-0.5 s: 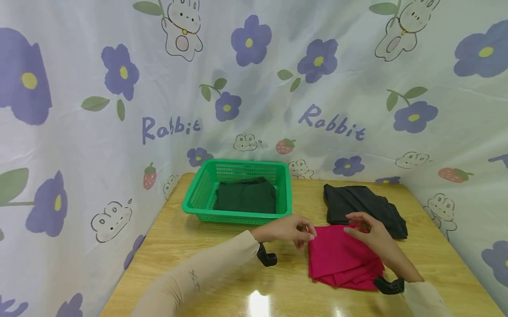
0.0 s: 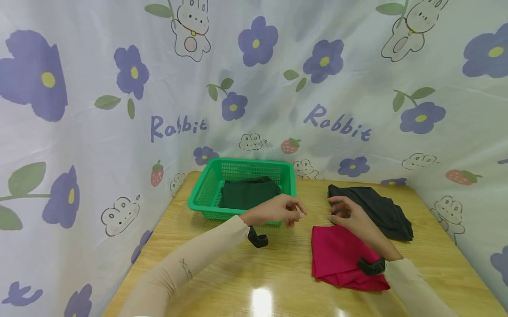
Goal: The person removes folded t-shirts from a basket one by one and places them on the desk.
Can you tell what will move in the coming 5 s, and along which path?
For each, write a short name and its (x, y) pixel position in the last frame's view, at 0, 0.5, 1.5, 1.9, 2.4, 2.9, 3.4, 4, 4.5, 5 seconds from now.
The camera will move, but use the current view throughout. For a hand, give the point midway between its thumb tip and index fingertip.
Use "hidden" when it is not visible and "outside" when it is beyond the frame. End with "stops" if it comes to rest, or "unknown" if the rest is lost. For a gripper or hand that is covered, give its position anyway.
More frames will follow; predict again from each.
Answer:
left hand: (297, 216) (272, 198) (239, 185) (233, 183) (228, 186) (229, 190) stops
right hand: (321, 210) (304, 200) (269, 191) (261, 187) (256, 190) stops

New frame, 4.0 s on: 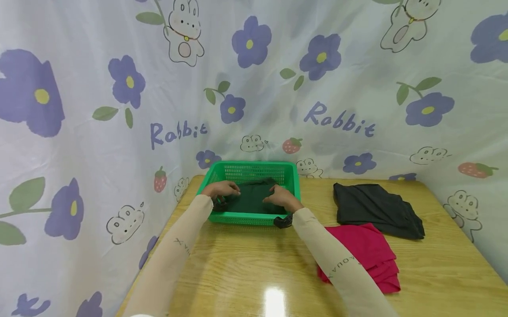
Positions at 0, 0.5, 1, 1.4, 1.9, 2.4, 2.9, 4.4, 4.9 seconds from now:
dark green folded t-shirt: (253, 198) (252, 198) (251, 199) (251, 199) (251, 200) (248, 196) (251, 194) (264, 194) (275, 196)
left hand: (231, 193) (231, 193) (233, 193) (234, 194) (231, 195) (227, 189) (229, 187) (240, 184) (249, 187)
right hand: (258, 196) (257, 196) (257, 195) (257, 194) (255, 195) (256, 189) (261, 187) (280, 186) (291, 188)

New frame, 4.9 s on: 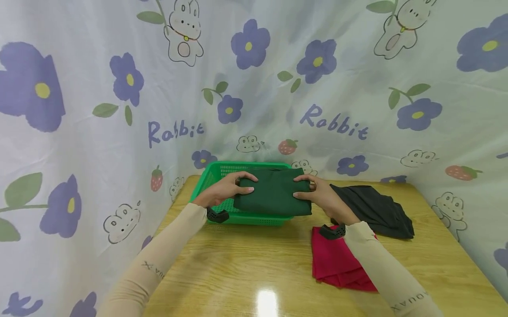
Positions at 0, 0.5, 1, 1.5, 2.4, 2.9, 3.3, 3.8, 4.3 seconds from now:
dark green folded t-shirt: (274, 193) (280, 195) (286, 196) (293, 199) (307, 203) (317, 205) (327, 207) (341, 214) (354, 222)
left hand: (247, 186) (251, 188) (257, 190) (263, 193) (277, 199) (286, 201) (296, 204) (311, 210) (324, 218)
right hand: (287, 188) (293, 190) (299, 192) (307, 195) (321, 200) (332, 202) (342, 204) (357, 211) (371, 219)

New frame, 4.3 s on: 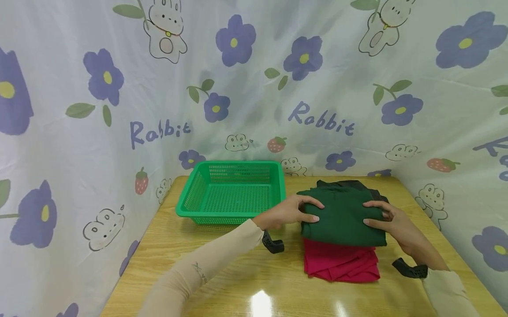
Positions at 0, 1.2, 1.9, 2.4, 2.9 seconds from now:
dark green folded t-shirt: (343, 217) (385, 234) (407, 244) stops
left hand: (314, 215) (358, 235) (386, 249) (388, 252) (384, 251)
right hand: (359, 213) (396, 224) unknown

